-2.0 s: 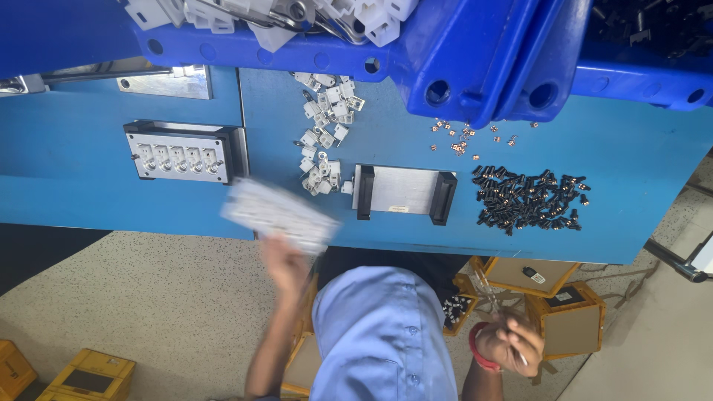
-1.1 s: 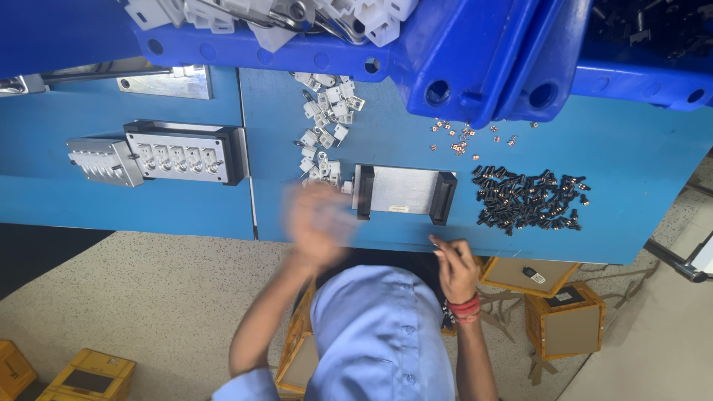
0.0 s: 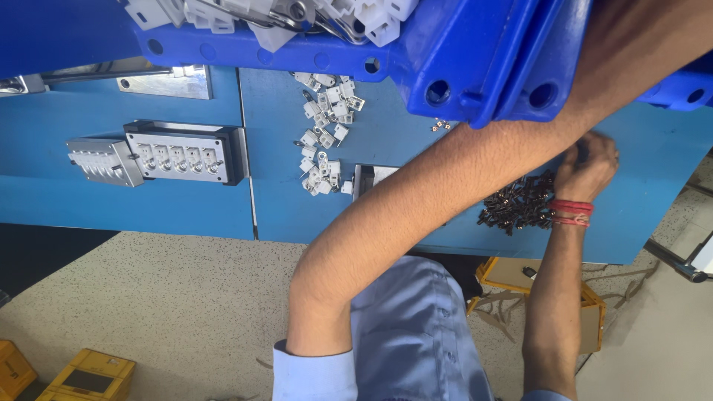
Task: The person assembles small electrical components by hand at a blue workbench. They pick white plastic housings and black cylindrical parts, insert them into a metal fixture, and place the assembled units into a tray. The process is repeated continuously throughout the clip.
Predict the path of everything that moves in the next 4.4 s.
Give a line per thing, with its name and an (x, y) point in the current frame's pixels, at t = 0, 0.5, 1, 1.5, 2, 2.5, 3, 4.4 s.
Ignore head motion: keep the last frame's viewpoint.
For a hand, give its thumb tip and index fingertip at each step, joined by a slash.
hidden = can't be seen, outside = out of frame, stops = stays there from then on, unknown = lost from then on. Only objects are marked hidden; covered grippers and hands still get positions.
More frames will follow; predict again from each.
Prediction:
small black cylindrical part: hidden hidden (452, 265) (440, 270) (451, 205) stops
small black cylindrical part: hidden hidden hidden hidden hidden (417, 236) (425, 258) (449, 218)
left hand: (704, 58)/outside (705, 82)/outside (449, 262)/(459, 256) (439, 265)/(433, 268) (413, 243)/(424, 244) (412, 239)/(422, 236) (418, 256)/(423, 254) (416, 249)/(421, 243)
right hand: (570, 147)/(575, 139) (537, 171)/(542, 166) (459, 273)/(468, 265) (435, 282)/(440, 263) (469, 162)/(482, 155) (439, 256)/(441, 250) (428, 266)/(436, 259) (490, 200)/(490, 201)

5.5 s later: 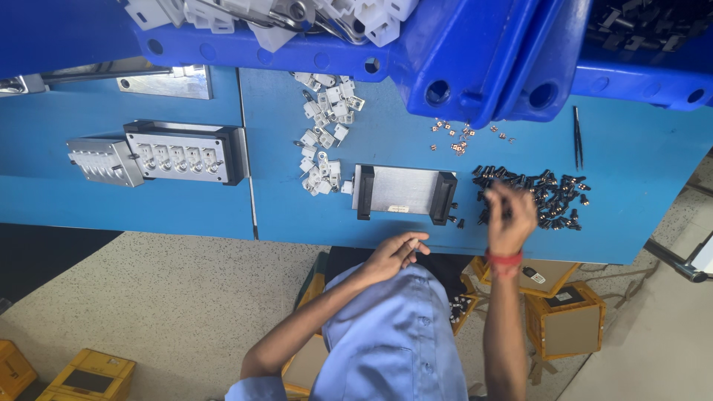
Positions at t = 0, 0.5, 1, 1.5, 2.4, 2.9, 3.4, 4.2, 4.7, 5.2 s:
left hand: (416, 243)/(426, 238) (409, 250)/(426, 247) (421, 271)/(428, 268) (427, 245)/(434, 243) (424, 263)/(428, 256) (418, 240)/(426, 233) (400, 240)/(407, 240) (439, 274)/(439, 271) (449, 268)/(441, 266) (417, 252)/(424, 242)
right hand: (487, 190)/(495, 183) (468, 224)/(475, 230) (427, 276)/(435, 272) (458, 223)/(469, 212) (425, 269)/(437, 259) (460, 218)/(471, 208) (437, 164)/(441, 158) (444, 280)/(454, 271) (446, 275)/(455, 259) (492, 143)/(496, 133)

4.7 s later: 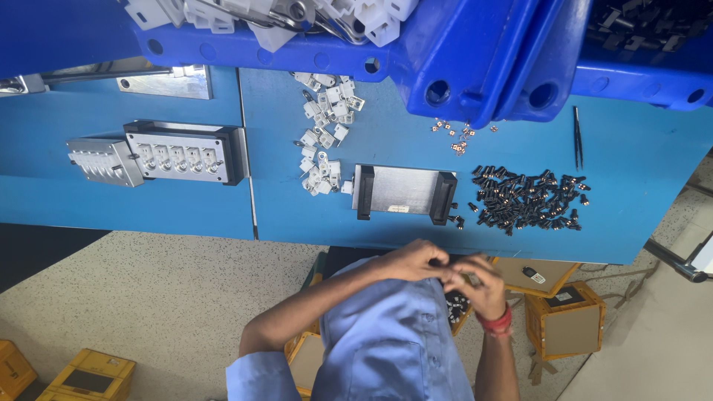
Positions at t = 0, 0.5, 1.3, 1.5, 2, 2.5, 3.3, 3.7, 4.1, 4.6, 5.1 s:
left hand: (451, 269)/(442, 267) (418, 253)/(425, 243) (428, 264)/(434, 243) (429, 270)/(432, 249) (408, 252)/(417, 242) (413, 258)/(424, 250) (447, 252)/(452, 240) (205, 226)/(216, 207) (114, 173)/(102, 132) (483, 195)/(510, 151) (423, 262)/(442, 263)
right hand: (447, 276)/(456, 260) (493, 144)/(497, 133) (433, 270)/(444, 266) (427, 281)/(433, 264) (486, 163)/(500, 156) (461, 230)/(460, 229) (459, 236)/(471, 228) (500, 198)/(517, 189) (511, 149)/(524, 136) (488, 249)/(492, 244) (443, 277)/(454, 270)

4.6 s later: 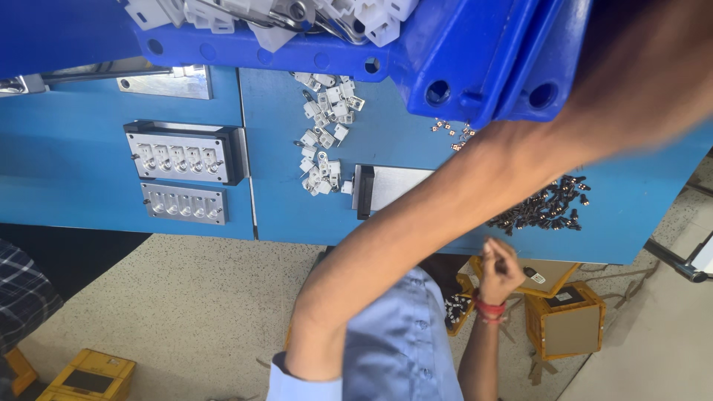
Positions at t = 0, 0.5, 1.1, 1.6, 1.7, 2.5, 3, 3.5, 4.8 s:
left hand: (484, 193)/(511, 149) (423, 261)/(442, 262) (433, 284)/(432, 293) (409, 265)/(415, 254) (407, 266)/(410, 259) (413, 256)/(416, 262) (427, 252)/(434, 254) (397, 254)/(407, 253) (420, 243)/(420, 251)
right hand: (488, 248)/(492, 243) (444, 276)/(454, 269) (433, 290)/(438, 274) (457, 195)/(466, 181) (454, 180)/(460, 167) (418, 267)/(422, 260) (452, 239)/(461, 227) (446, 160)/(451, 148) (454, 229)/(465, 219)

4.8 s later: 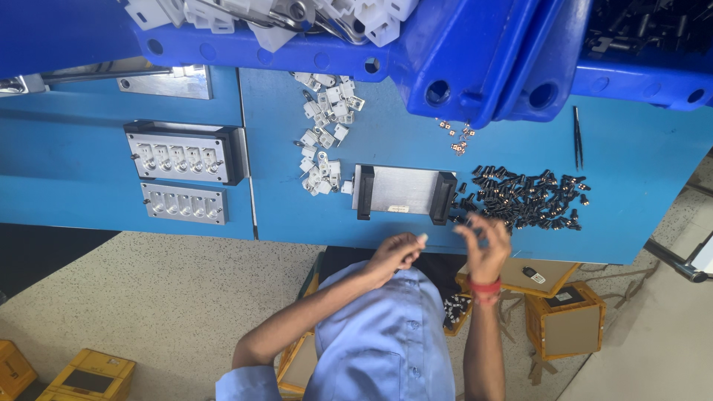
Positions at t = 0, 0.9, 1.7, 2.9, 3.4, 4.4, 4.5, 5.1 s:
left hand: (421, 243)/(421, 251) (372, 243)/(383, 234) (410, 289)/(415, 266) (383, 252)/(392, 246) (396, 257)/(406, 257) (410, 243)/(419, 240) (400, 242)/(412, 238) (385, 237)/(396, 225)
right hand: (456, 229)/(466, 219) (424, 159)/(423, 157) (416, 294)/(417, 282) (422, 107)/(427, 98) (412, 256)/(415, 251) (450, 227)/(466, 224) (458, 220)/(474, 219) (436, 55)/(435, 47)

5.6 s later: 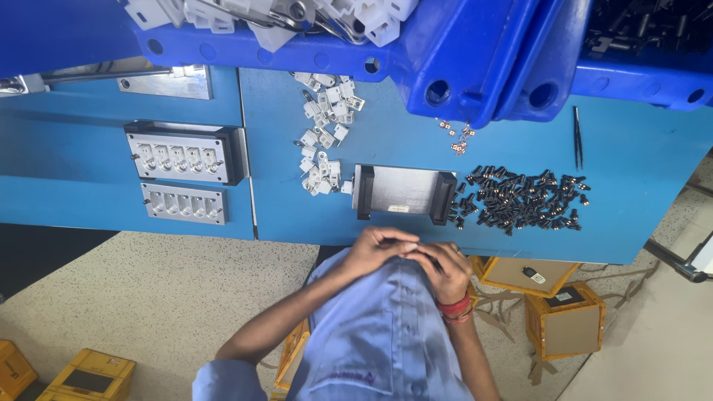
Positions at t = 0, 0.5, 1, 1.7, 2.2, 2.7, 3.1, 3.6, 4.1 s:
left hand: (408, 245)/(415, 237) (425, 292)/(437, 267) (438, 288)/(447, 265) (393, 249)/(400, 238) (382, 226)/(390, 218) (417, 280)/(427, 258) (558, 181)/(606, 142) (671, 57)/(694, 1) (643, 124)/(688, 88)
right hand: (409, 255)/(420, 243) (420, 298)/(435, 288) (433, 291)/(442, 280) (455, 151)/(460, 148) (420, 206)/(424, 202) (412, 287)/(424, 273) (475, 228)/(491, 221) (478, 176)/(488, 162) (473, 127)/(474, 113)

